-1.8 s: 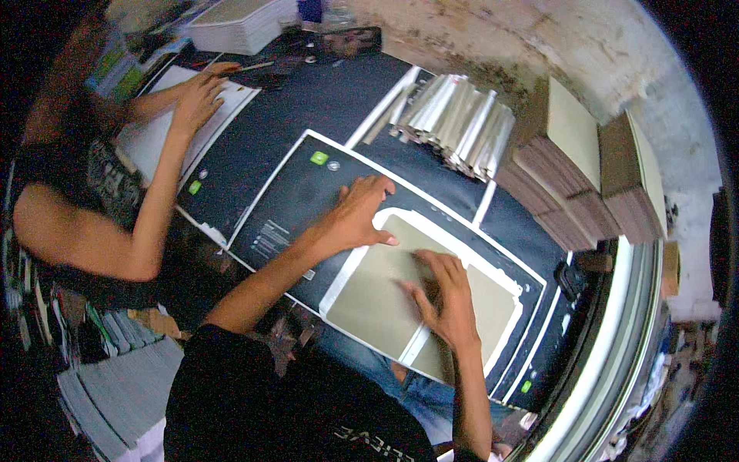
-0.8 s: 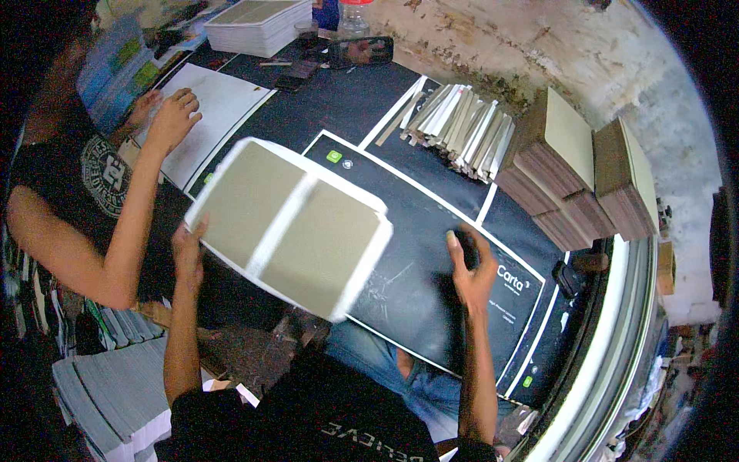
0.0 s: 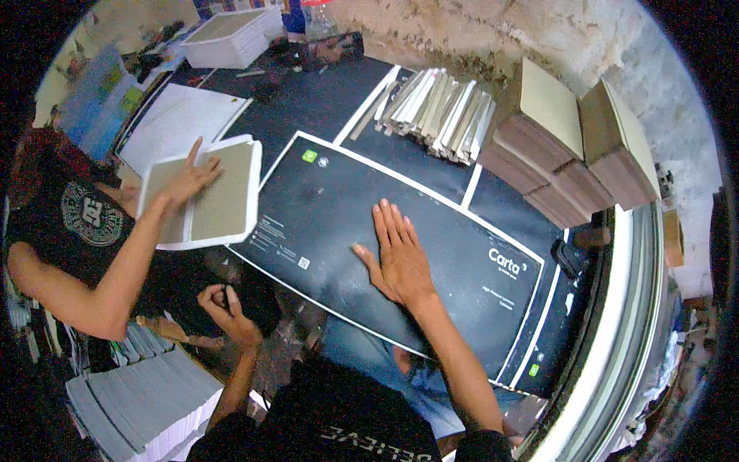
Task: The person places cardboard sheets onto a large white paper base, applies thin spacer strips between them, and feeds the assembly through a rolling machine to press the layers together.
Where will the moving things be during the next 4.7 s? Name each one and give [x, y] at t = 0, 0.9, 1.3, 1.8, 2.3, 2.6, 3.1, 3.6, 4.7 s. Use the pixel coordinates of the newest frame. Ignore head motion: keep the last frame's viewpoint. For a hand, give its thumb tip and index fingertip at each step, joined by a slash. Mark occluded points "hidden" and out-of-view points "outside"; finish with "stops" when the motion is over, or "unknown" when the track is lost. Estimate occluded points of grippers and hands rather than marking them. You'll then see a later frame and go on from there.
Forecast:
left hand: [228, 282]/[220, 278] [470, 241]/[487, 236] [456, 236]/[456, 228] [498, 259]/[501, 229] [410, 147]/[406, 137] [375, 83]/[364, 64] [380, 69]/[363, 50] [372, 79]/[358, 59] [498, 295]/[513, 280]
right hand: [355, 243]/[380, 202] [473, 243]/[485, 223] [444, 269]/[475, 231] [506, 235]/[517, 210] [436, 242]/[440, 238] [448, 235]/[451, 246] [454, 235]/[458, 240] [447, 239]/[453, 237] [470, 459]/outside

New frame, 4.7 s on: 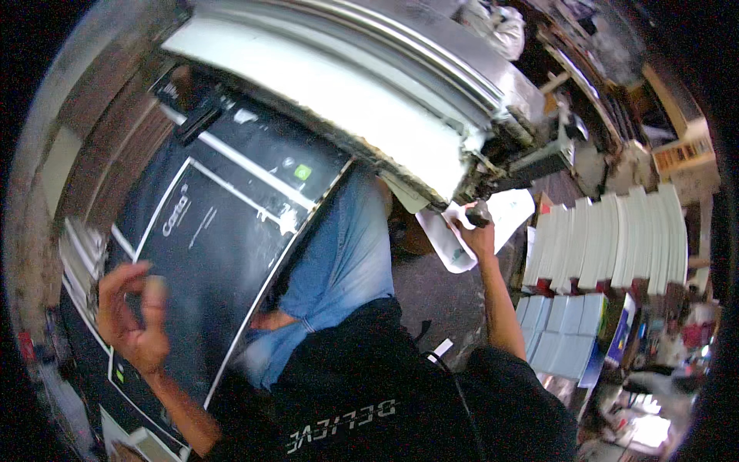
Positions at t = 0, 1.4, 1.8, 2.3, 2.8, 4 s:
white paper sheet with printed side: [491, 225] outside [386, 4] [417, 3] [405, 8] [363, 19]
left hand: [145, 291]/[133, 273] outside/[454, 39] outside/[298, 12] [269, 61]/[253, 68] [335, 65]/[314, 24] [328, 57]/[335, 37]
right hand: [455, 225]/[471, 207] [467, 43]/[456, 8] [375, 6]/[379, 8] [387, 20]/[403, 1] [390, 24]/[392, 8] [384, 3]/[378, 11]

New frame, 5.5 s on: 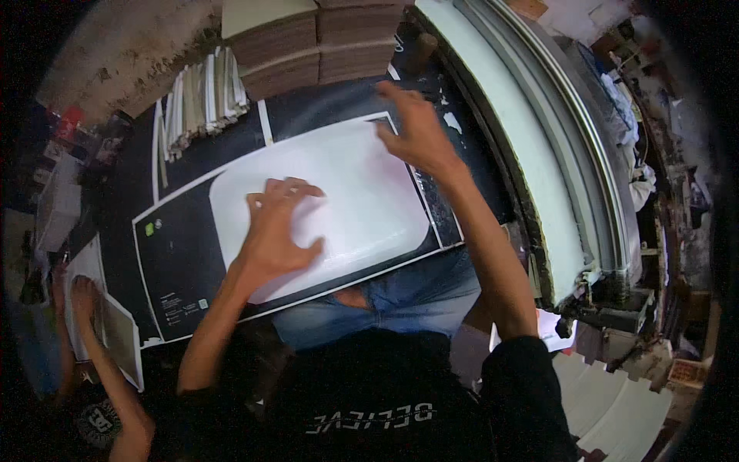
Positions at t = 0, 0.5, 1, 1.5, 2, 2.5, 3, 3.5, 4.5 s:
white paper sheet with printed side: [321, 210] [315, 208] [310, 211] [294, 215] [290, 217] [294, 212] [306, 211] [312, 214] [304, 209]
left hand: [303, 238]/[305, 194] [321, 263]/[330, 210] [325, 260]/[330, 213] [238, 266]/[232, 226] [247, 267]/[239, 223] [253, 271]/[241, 229] [251, 275]/[239, 226] [329, 244]/[340, 189] [323, 263]/[316, 217]
right hand: [381, 126]/[380, 88] [421, 281]/[418, 239] [422, 265]/[422, 220] [314, 337]/[293, 310] [300, 334]/[281, 311] [254, 212]/[227, 176] [246, 219]/[214, 191] [402, 176]/[390, 134] [296, 18]/outside

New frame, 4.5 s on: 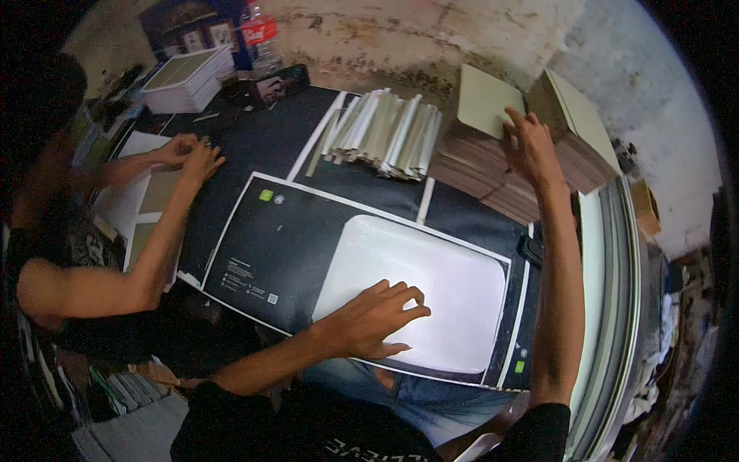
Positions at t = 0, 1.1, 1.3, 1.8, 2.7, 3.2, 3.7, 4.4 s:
grey cardboard sheet: [490, 102] [378, 260] [371, 282] [371, 283] [372, 286] stops
left hand: [403, 347]/[423, 311] [361, 289]/[332, 243] [355, 320]/[329, 260] [351, 329]/[327, 268] [352, 331]/[330, 269] [402, 285]/[406, 246] [402, 286]/[405, 250] [395, 283]/[406, 249]
right hand: [502, 139]/[501, 105] [404, 306]/[411, 304] [396, 320]/[408, 315] [394, 323]/[405, 317] [397, 323]/[406, 323] [395, 324]/[404, 322] [395, 325]/[405, 325] [397, 334]/[419, 264]

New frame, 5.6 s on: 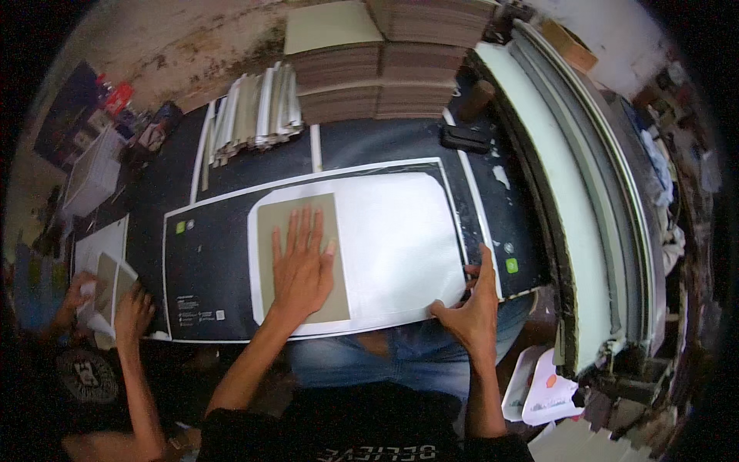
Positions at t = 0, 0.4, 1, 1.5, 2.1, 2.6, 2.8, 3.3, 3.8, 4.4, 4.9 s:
grey cardboard sheet: [333, 25] [333, 25] [331, 27] [368, 201] [406, 241] [404, 244] [404, 243] [405, 244] [407, 245] [399, 244] [400, 244]
left hand: [330, 247]/[317, 211] [313, 199]/[305, 174] [316, 56]/[307, 44] [362, 279]/[328, 240] [375, 300]/[363, 245] [377, 309]/[364, 248] [376, 308]/[364, 246] [377, 306]/[365, 212] unknown
right hand: [437, 305]/[487, 247] [492, 241]/[511, 216] [491, 246]/[508, 226] [407, 280]/[417, 252] [455, 279]/[465, 265] [452, 282]/[465, 268] [453, 283]/[465, 272] [453, 281]/[466, 275] [450, 281]/[465, 280] [408, 294]/[412, 220] [405, 298]/[419, 220]

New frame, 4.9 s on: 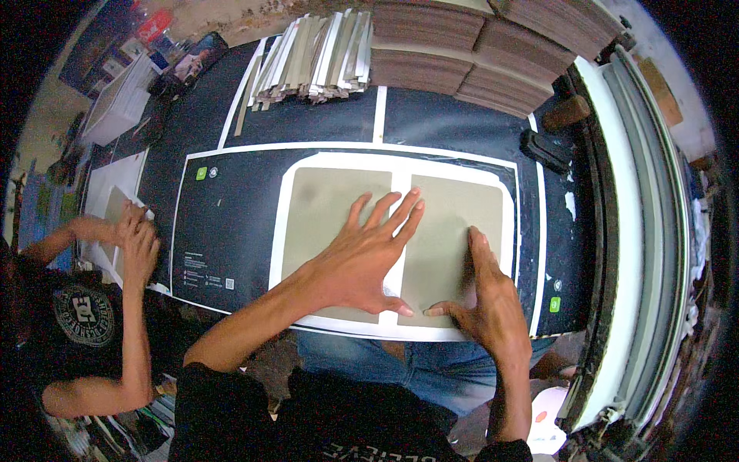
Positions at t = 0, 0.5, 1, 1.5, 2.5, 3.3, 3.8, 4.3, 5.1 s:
thin spacer strip: [246, 102] [246, 102] [238, 89] [428, 225] [391, 248] stops
left hand: [399, 307]/[419, 202] [385, 223]/[397, 169] [250, 123]/[235, 119] [391, 308]/[396, 284] [397, 246]/[402, 190] [396, 245]/[406, 188] [394, 245]/[405, 189] [392, 239]/[400, 187] [389, 242]/[406, 193]
right hand: [440, 308]/[479, 228] [487, 279]/[519, 245] [529, 256]/[540, 246] [440, 306]/[442, 293] [396, 295]/[398, 296] [398, 299]/[410, 293] [396, 302]/[407, 299] [396, 303]/[407, 291] [404, 301]/[404, 295]

